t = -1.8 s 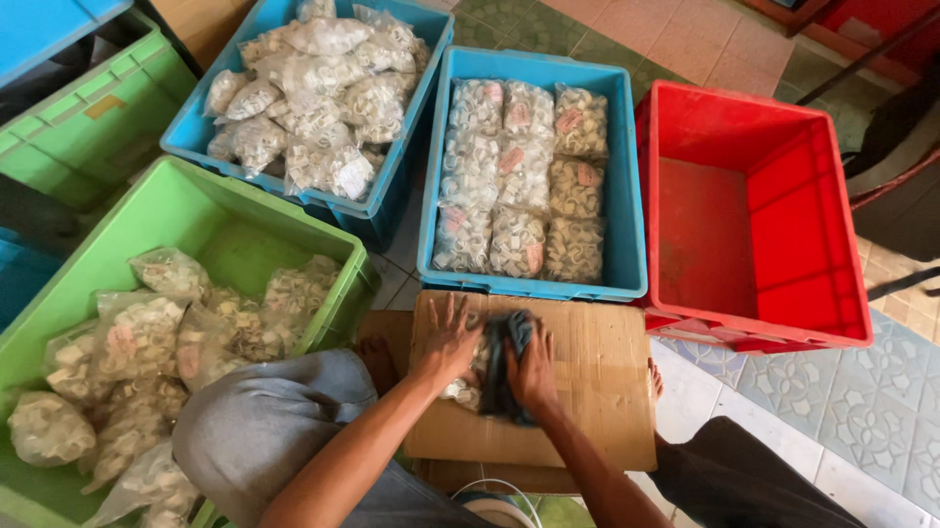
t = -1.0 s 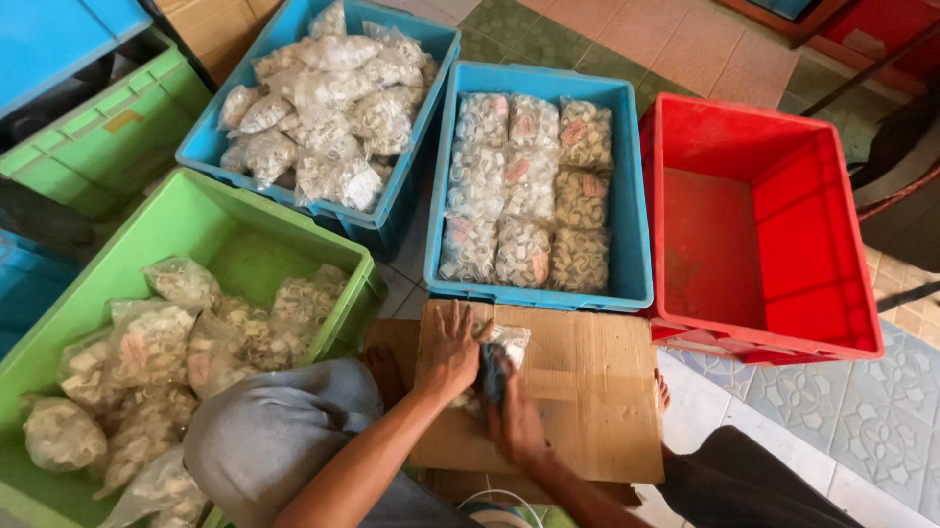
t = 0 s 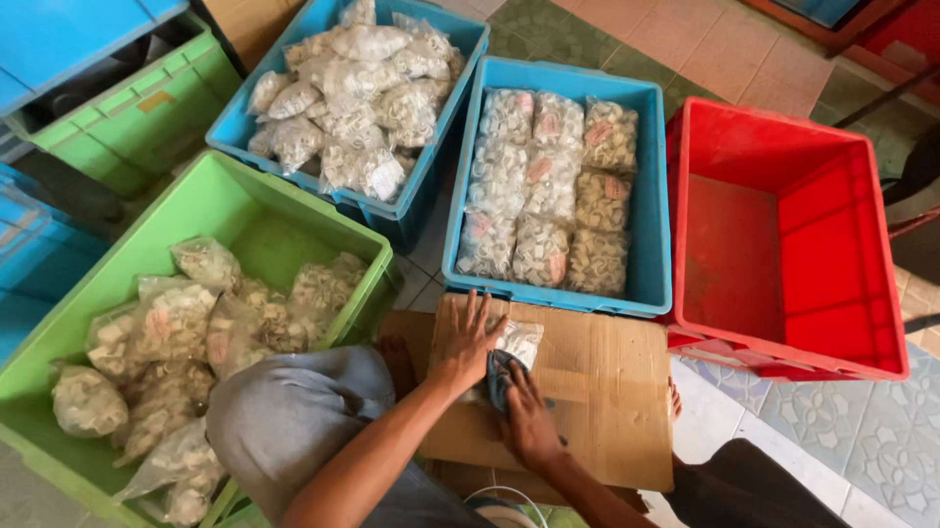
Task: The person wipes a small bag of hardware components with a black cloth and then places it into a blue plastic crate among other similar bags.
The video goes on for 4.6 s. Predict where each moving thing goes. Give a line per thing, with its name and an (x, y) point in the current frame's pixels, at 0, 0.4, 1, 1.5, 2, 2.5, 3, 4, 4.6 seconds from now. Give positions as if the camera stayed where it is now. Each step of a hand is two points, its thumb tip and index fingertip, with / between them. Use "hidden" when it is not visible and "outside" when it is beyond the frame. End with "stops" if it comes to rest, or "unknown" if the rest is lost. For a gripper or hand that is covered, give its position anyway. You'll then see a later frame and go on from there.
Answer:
clear bag of white hardware parts: (504, 356) (500, 356) (501, 360) (513, 355) (515, 355) (509, 343) (524, 350) (525, 343) (518, 361)
black cloth: (504, 378) (526, 351) (523, 354) (510, 365) (517, 386) (568, 336) (576, 346) (514, 391) (560, 348)
left hand: (484, 351)/(505, 319) (499, 340)/(476, 323) (494, 370)/(500, 315) (493, 344)/(499, 323) (487, 345)/(498, 324) (521, 364)/(471, 348) (517, 400)/(497, 358) (489, 360)/(512, 322) (506, 397)/(509, 319)
right hand: (498, 400)/(503, 376) (528, 354)/(535, 337) (523, 370)/(513, 344) (515, 384)/(504, 362) (512, 404)/(495, 377) (582, 312)/(582, 299) (582, 316)/(583, 304) (534, 402)/(520, 374) (563, 340)/(562, 321)

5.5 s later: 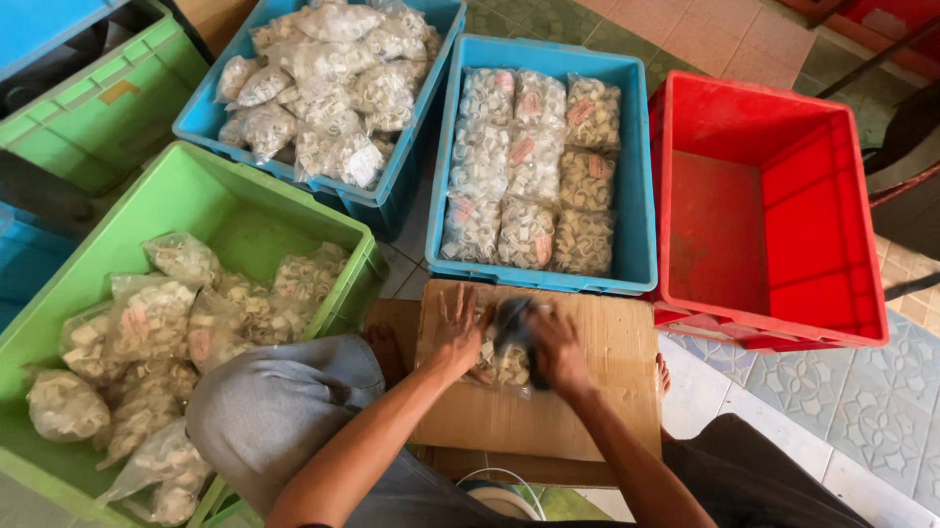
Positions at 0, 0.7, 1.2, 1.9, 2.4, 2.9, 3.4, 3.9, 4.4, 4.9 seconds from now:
clear bag of white hardware parts: (499, 355) (496, 352) (502, 339) (505, 336) (507, 358) (505, 343) (504, 343) (507, 320) (507, 325) (511, 328)
black cloth: (519, 331) (507, 326) (502, 339) (552, 332) (565, 328) (530, 314) (536, 323) (509, 350) (514, 344) (506, 363)
left hand: (480, 357)/(494, 307) (483, 369)/(495, 307) (480, 343)/(495, 311) (494, 359)/(478, 319) (493, 351)/(510, 323) (492, 381)/(493, 308) (483, 374)/(499, 305) (486, 352)/(496, 304) (486, 355)/(496, 301) (478, 336)/(495, 307)
right hand: (531, 341)/(522, 319) (519, 359)/(509, 339) (515, 365)/(500, 337) (551, 323)/(555, 305) (572, 314)/(575, 294) (531, 315)/(530, 294) (549, 325)/(546, 298) (523, 359)/(522, 323) (509, 377)/(511, 343) (509, 381)/(499, 352)

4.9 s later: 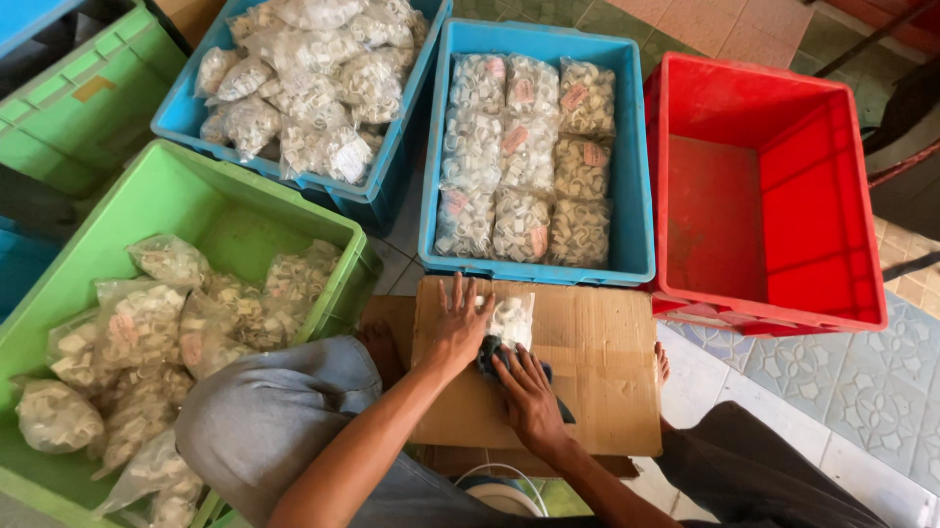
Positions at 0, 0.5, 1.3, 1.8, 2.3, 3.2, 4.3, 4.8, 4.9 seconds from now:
clear bag of white hardware parts: (507, 324) (502, 313) (499, 334) (499, 338) (505, 352) (501, 323) (492, 340) (500, 325) (502, 336)
black cloth: (502, 361) (500, 332) (523, 312) (525, 317) (558, 324) (507, 344) (511, 301) (534, 318) (546, 317)
left hand: (473, 334)/(490, 303) (473, 329)/(486, 306) (474, 334)/(497, 307) (481, 335)/(473, 325) (482, 387)/(514, 308) (479, 334)/(496, 294) (485, 368)/(487, 292) (494, 368)/(469, 325) (491, 351)/(469, 341)
right hand: (507, 379)/(495, 350) (507, 359)/(507, 329) (531, 311)/(535, 286) (535, 322)/(536, 295) (574, 299)/(574, 284) (515, 373)/(507, 343) (517, 321)/(526, 296) (542, 300)/(538, 283) (555, 295)/(550, 279)

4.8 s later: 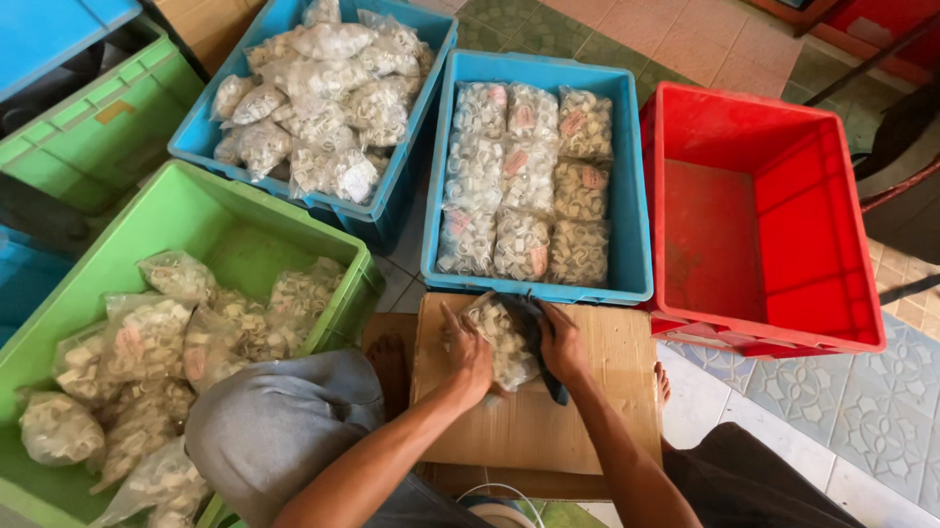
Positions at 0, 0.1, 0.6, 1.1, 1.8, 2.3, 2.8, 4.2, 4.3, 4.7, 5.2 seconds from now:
clear bag of white hardware parts: (501, 340) (503, 351) (498, 339) (494, 366) (504, 356) (503, 355) (501, 356) stops
black cloth: (535, 334) (546, 333) (556, 333) (510, 336) (508, 370) (513, 369) (511, 361) (536, 354) (533, 352) (539, 349) (532, 345)
left hand: (495, 383)/(471, 341) (492, 366)/(470, 356) (486, 352)/(472, 319) (487, 357)/(495, 326) (479, 360)/(498, 325) (481, 346)/(495, 328) (481, 351)/(494, 331) (499, 401)/(507, 324) (492, 387)/(498, 331) (491, 348)/(503, 331) (494, 347)/(501, 333)
right hand: (543, 317)/(538, 300) (555, 312)/(550, 296) (569, 314)/(564, 298) (517, 367)/(512, 341) (502, 407)/(514, 366) (495, 397)/(509, 358) (502, 390)/(508, 361) (538, 349)/(536, 334) (531, 351)/(528, 336) (533, 341)/(536, 327) (527, 342)/(533, 325)

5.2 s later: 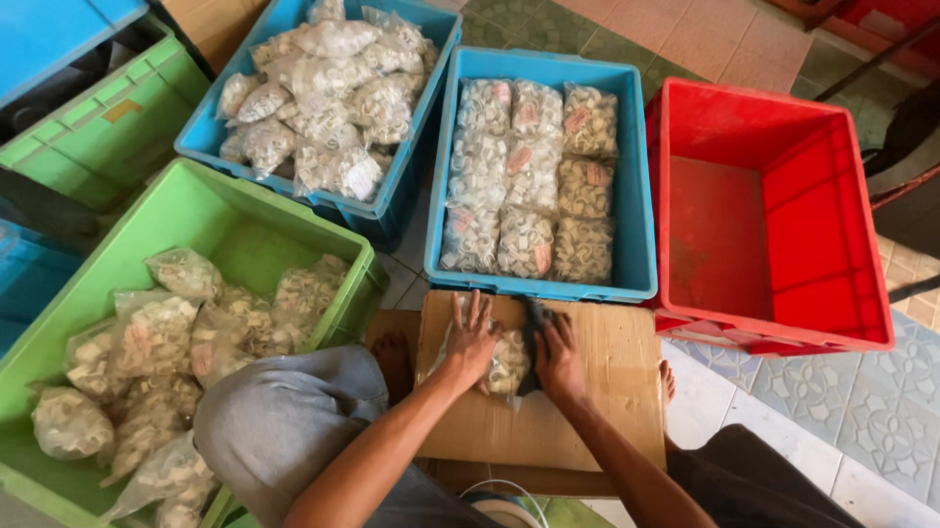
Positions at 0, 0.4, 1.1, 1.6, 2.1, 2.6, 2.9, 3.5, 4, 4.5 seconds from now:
clear bag of white hardware parts: (504, 361) (504, 366) (511, 352) (505, 356) (486, 357) (482, 345) (486, 345) (507, 271) (496, 213) (474, 228)
black cloth: (533, 343) (531, 353) (512, 376) (507, 378) (545, 361) (539, 344) stops
left hand: (497, 345)/(504, 331) (496, 349)/(503, 334) (480, 362)/(496, 329) (489, 347)/(498, 332) (500, 360)/(452, 320) (468, 386)/(474, 314) (462, 379)/(478, 315) (480, 324)/(496, 237) (473, 241)/(483, 178) (465, 218)/(471, 199)
right hand: (531, 340)/(537, 323) (531, 356)/(529, 338) (506, 392)/(494, 371) (513, 390)/(505, 374) (536, 351)/(545, 323) (491, 405)/(500, 311) (491, 397)/(504, 317) (512, 319)/(528, 238) (494, 250)/(507, 184) (481, 268)/(477, 202)

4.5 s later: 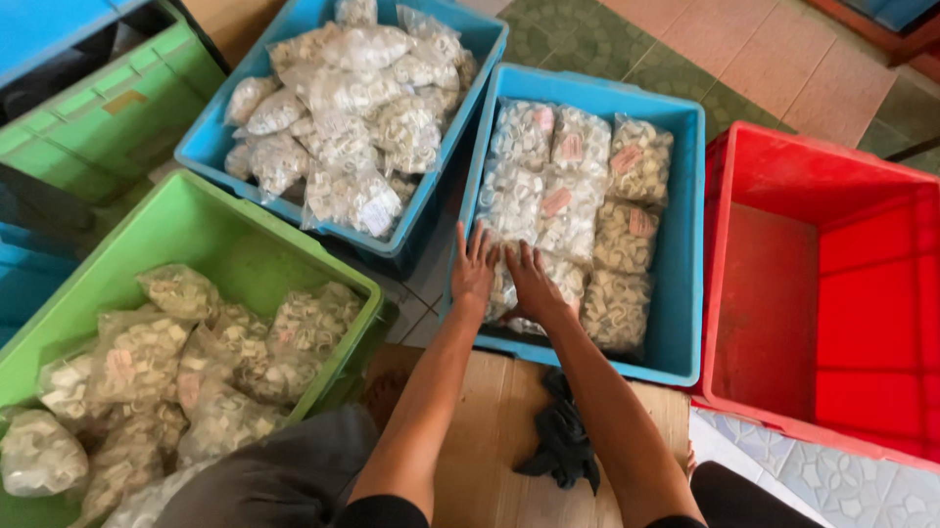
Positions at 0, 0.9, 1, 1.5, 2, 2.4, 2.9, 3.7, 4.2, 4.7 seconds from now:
clear bag of white parts with pink label: hidden hidden hidden hidden (280, 374) (285, 388) (276, 366) (476, 389) (522, 424) (534, 421)
left hand: (492, 274)/(500, 250) (490, 273)/(497, 252) (494, 268)/(495, 259) (364, 307)/(375, 254) (252, 389)/(262, 341) (261, 397)/(269, 369) (239, 366)/(251, 373) (467, 360)/(458, 346) (517, 406)/(508, 387) (521, 464)/(537, 377)
right hand: (503, 327)/(507, 250) (490, 329)/(510, 247) (490, 331)/(507, 248) (375, 330)/(358, 252) (282, 407)/(254, 342) (286, 402)/(276, 376) (268, 382)/(253, 353) (475, 395)/(468, 347) (543, 430)/(552, 375) (567, 481)/(571, 409)

